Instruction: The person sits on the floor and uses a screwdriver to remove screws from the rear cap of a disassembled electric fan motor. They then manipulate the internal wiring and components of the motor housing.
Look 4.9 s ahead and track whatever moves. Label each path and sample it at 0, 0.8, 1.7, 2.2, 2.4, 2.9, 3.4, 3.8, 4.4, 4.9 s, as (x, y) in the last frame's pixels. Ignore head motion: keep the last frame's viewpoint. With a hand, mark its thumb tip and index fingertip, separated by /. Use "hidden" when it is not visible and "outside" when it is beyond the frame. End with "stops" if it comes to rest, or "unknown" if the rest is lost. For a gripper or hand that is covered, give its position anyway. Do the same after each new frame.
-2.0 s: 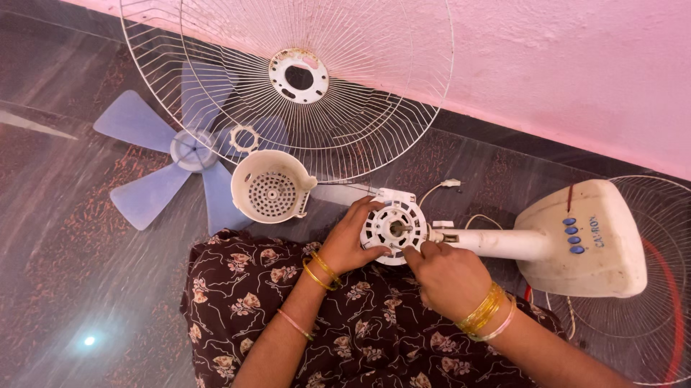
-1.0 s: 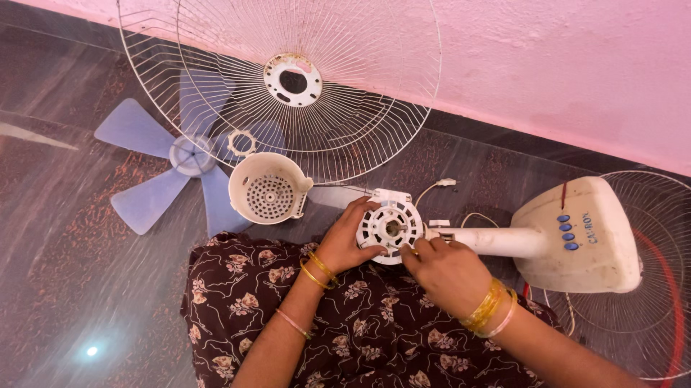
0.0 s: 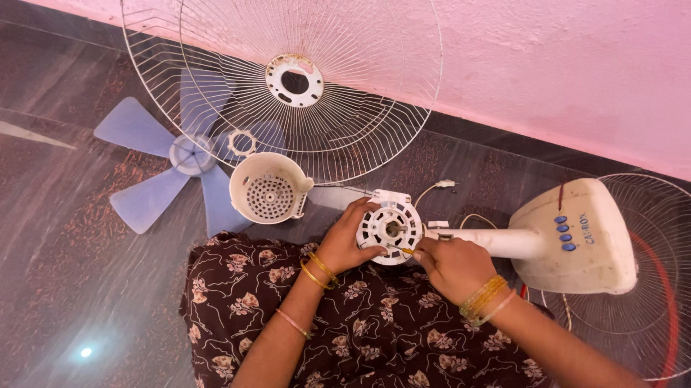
yellow-handled screwdriver: (411, 252) hidden (418, 252) (483, 219) (524, 199) (490, 177) (474, 183) stops
right hand: (415, 252)/(423, 258) (416, 276)/(407, 255) (420, 248)/(421, 246) (474, 222)/(462, 207) (494, 212)/(490, 194) (469, 191)/(474, 187) (465, 196)/(477, 187) (460, 196)/(461, 191) (451, 197)/(456, 193) (464, 185)/(465, 183)

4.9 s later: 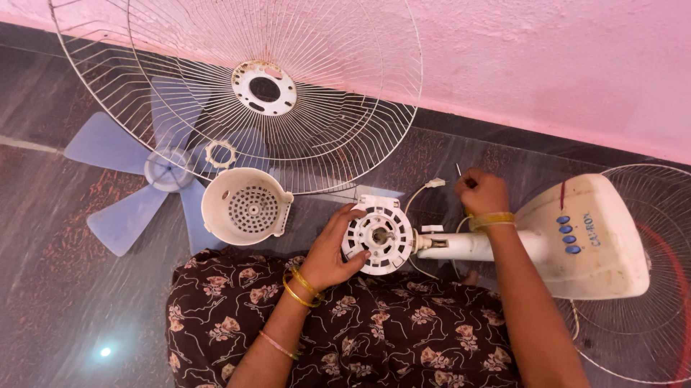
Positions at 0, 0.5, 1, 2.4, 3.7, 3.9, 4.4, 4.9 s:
left hand: (366, 255)/(362, 213) (358, 258)/(363, 217) (357, 260)/(361, 215) (355, 245)/(353, 237) stops
right hand: (459, 184)/(460, 181) (396, 262)/(396, 255) (366, 253)/(367, 243) (374, 247)/(367, 230) (383, 245)/(369, 229) stops

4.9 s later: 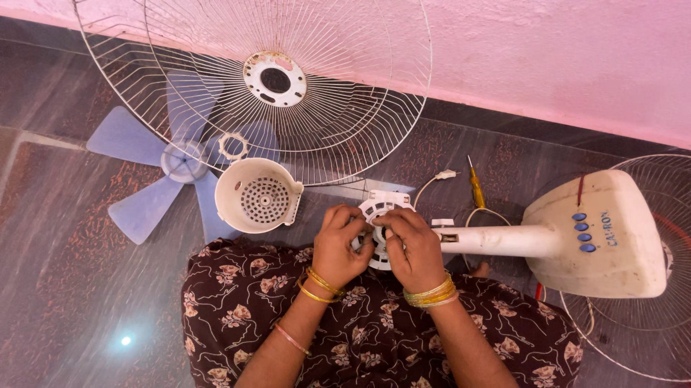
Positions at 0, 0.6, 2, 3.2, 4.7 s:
right hand: (392, 233)/(379, 218) (394, 234)/(379, 219) (392, 233)/(379, 218) (393, 227)/(383, 220) (463, 198)/(475, 192)

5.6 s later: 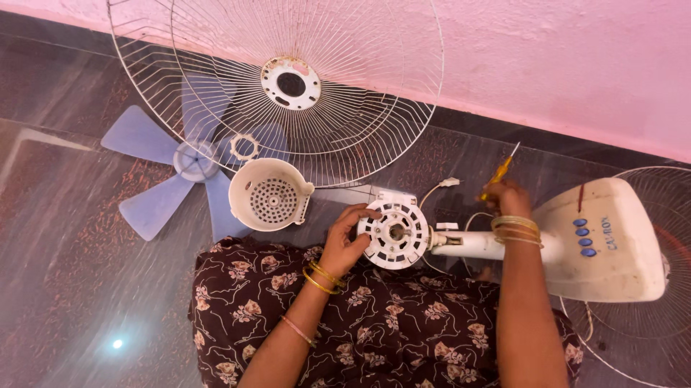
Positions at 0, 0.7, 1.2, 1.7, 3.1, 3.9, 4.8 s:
yellow-handled screwdriver: (500, 172) (427, 256) (394, 254) (391, 249) (390, 244) (387, 244) (393, 241)
right hand: (487, 186)/(487, 186) (438, 259)/(434, 240) (407, 258)/(399, 245) (407, 256)/(399, 241) (407, 253)/(398, 238) (404, 252)/(394, 236) (387, 240)/(410, 239)

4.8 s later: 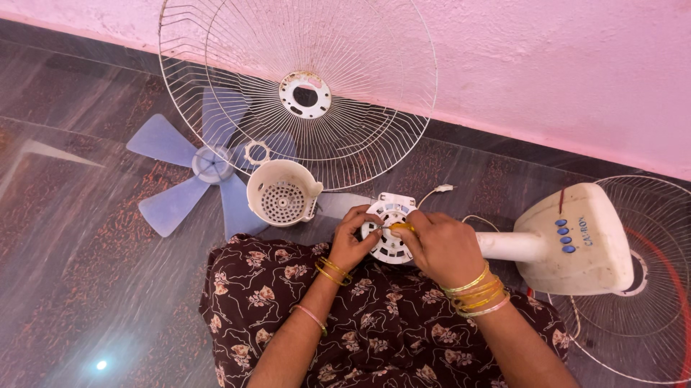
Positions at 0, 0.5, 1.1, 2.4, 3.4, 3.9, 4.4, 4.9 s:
right hand: (394, 230)/(415, 230) (407, 232)/(402, 206) (417, 236)/(398, 217) (419, 232)/(401, 212) (397, 219)/(409, 211) (406, 227)/(403, 214) (394, 219)/(408, 212) (397, 227)/(397, 215)

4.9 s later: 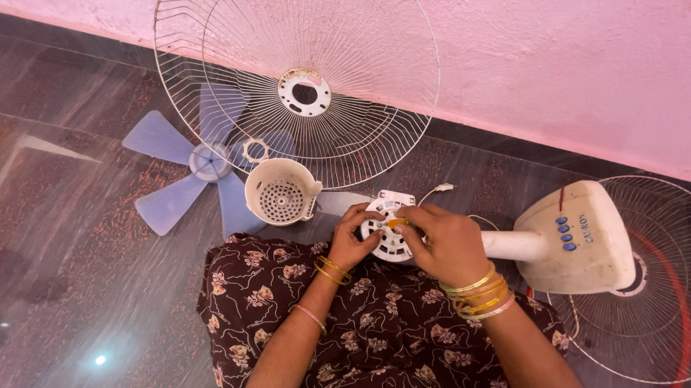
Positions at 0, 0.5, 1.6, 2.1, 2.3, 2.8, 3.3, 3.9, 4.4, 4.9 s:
right hand: (398, 227)/(398, 215) (402, 230)/(407, 220) (409, 238)/(399, 220) (391, 224)/(417, 226) (391, 218)/(408, 209) (405, 229)/(399, 213) (400, 224)/(411, 220) (396, 222)/(404, 205) (411, 230)/(402, 213) (393, 222)/(415, 225)

